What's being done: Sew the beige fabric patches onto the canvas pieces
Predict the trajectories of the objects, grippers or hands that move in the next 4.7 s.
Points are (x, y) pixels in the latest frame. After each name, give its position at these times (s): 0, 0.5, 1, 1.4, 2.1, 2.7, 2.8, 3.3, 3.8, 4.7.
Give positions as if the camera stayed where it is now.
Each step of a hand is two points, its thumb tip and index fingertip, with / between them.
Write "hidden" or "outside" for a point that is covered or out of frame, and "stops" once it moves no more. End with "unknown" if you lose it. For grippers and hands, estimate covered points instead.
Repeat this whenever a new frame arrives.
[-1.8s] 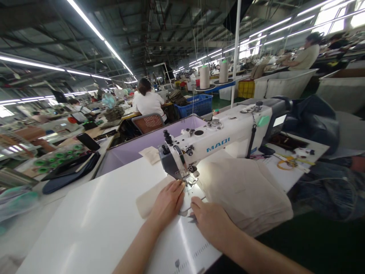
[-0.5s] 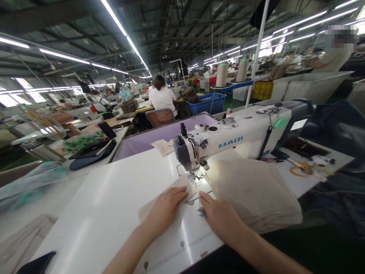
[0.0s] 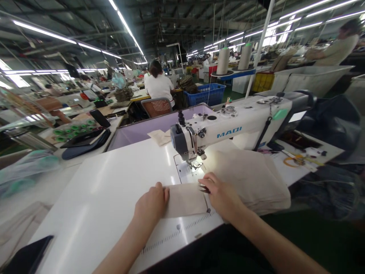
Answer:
folded beige fabric patch: (182, 200) (183, 198) (182, 198) (181, 199) (166, 189) (165, 185) (165, 184) (166, 184) (168, 183) (165, 168)
small metal thread snips: (205, 190) (205, 189) (203, 190) (202, 196) (198, 191) (197, 185) (197, 185) (197, 185) (199, 191) (196, 180)
left hand: (165, 189)/(159, 194) (165, 188)/(159, 194) (165, 189)/(158, 194) (164, 189)/(157, 195) (192, 184)/(195, 174) (191, 178)/(194, 171) (191, 178)/(194, 171) (191, 177)/(194, 170) (192, 193)/(198, 184) (188, 172)/(192, 170)
right hand: (212, 191)/(198, 186) (206, 192)/(199, 180) (201, 195)/(196, 178) (202, 198)/(195, 180) (203, 189)/(200, 191) (201, 182)/(197, 185) (201, 182)/(197, 185) (200, 181)/(197, 184) (204, 187)/(201, 190) (199, 179)/(197, 182)

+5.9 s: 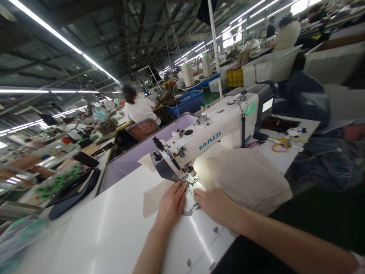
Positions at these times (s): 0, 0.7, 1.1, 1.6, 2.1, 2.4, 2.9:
folded beige fabric patch: (160, 196) (199, 226) (200, 227) (201, 224) (196, 212) (194, 211) (192, 208)
small metal thread snips: (197, 206) (201, 212) (202, 215) (200, 209) (193, 197) (192, 195) (203, 209)
left hand: (184, 194)/(188, 186) (191, 205)/(193, 197) (194, 215)/(197, 202) (197, 213)/(196, 199) (192, 201)/(192, 194) (190, 199)/(191, 192) (192, 201)/(186, 186)
right hand: (202, 201)/(199, 203) (205, 208)/(202, 209) (206, 208)/(202, 210) (205, 203)/(201, 205) (197, 193)/(196, 195) (196, 192)/(194, 193) (207, 208)/(202, 208)

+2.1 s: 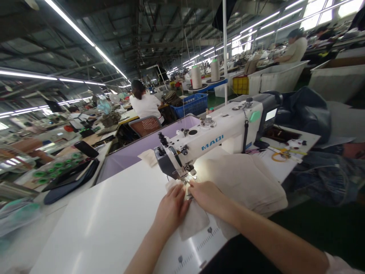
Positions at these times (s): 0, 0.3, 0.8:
small metal thread snips: (190, 196) (189, 194) (198, 209)
left hand: (188, 200)/(189, 193) (187, 197)/(188, 191) (188, 200)/(184, 185)
right hand: (194, 192)/(193, 195) (193, 191)/(191, 193) (202, 208)/(197, 208)

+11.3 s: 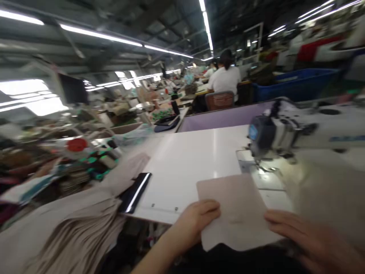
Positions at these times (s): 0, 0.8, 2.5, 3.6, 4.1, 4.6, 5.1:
folded beige fabric patch: (237, 212) (230, 185) (228, 186) (231, 189) (231, 190) (242, 173) (248, 170)
small metal thread snips: hidden (279, 202) (261, 189) (265, 192) (262, 195) (261, 203) (265, 195)
left hand: (217, 226)/(228, 215) (213, 181)/(213, 190) unknown

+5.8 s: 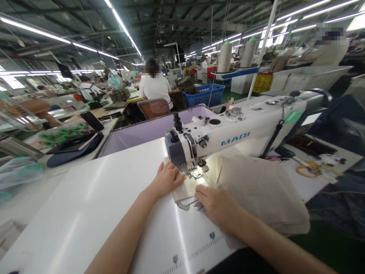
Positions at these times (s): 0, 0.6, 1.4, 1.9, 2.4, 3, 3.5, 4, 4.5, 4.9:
folded beige fabric patch: (184, 186) (181, 182) (175, 171) (162, 204) (162, 204) (160, 195) (157, 186) (157, 187) (155, 198) (181, 212)
small metal thread snips: (200, 206) (201, 208) (200, 207) (202, 208) (203, 210) (198, 195) (198, 193) (198, 206) (201, 204) (210, 198)
left hand: (184, 175)/(183, 173) (191, 204)/(200, 195) (185, 187)/(191, 179) (194, 208)/(195, 197) (194, 214)/(198, 199) (191, 201)/(195, 191) (187, 186)/(191, 180) (187, 187)/(190, 178) (178, 196)/(185, 188) (160, 201)/(157, 206)
right hand: (201, 204)/(199, 203) (203, 202)/(200, 204) (203, 204)/(197, 201) (204, 205)/(198, 200) (206, 204)/(201, 204) (202, 192)/(198, 193) (204, 192)/(200, 194) (203, 204)/(198, 202) (205, 202)/(201, 204) (216, 202)/(200, 194)

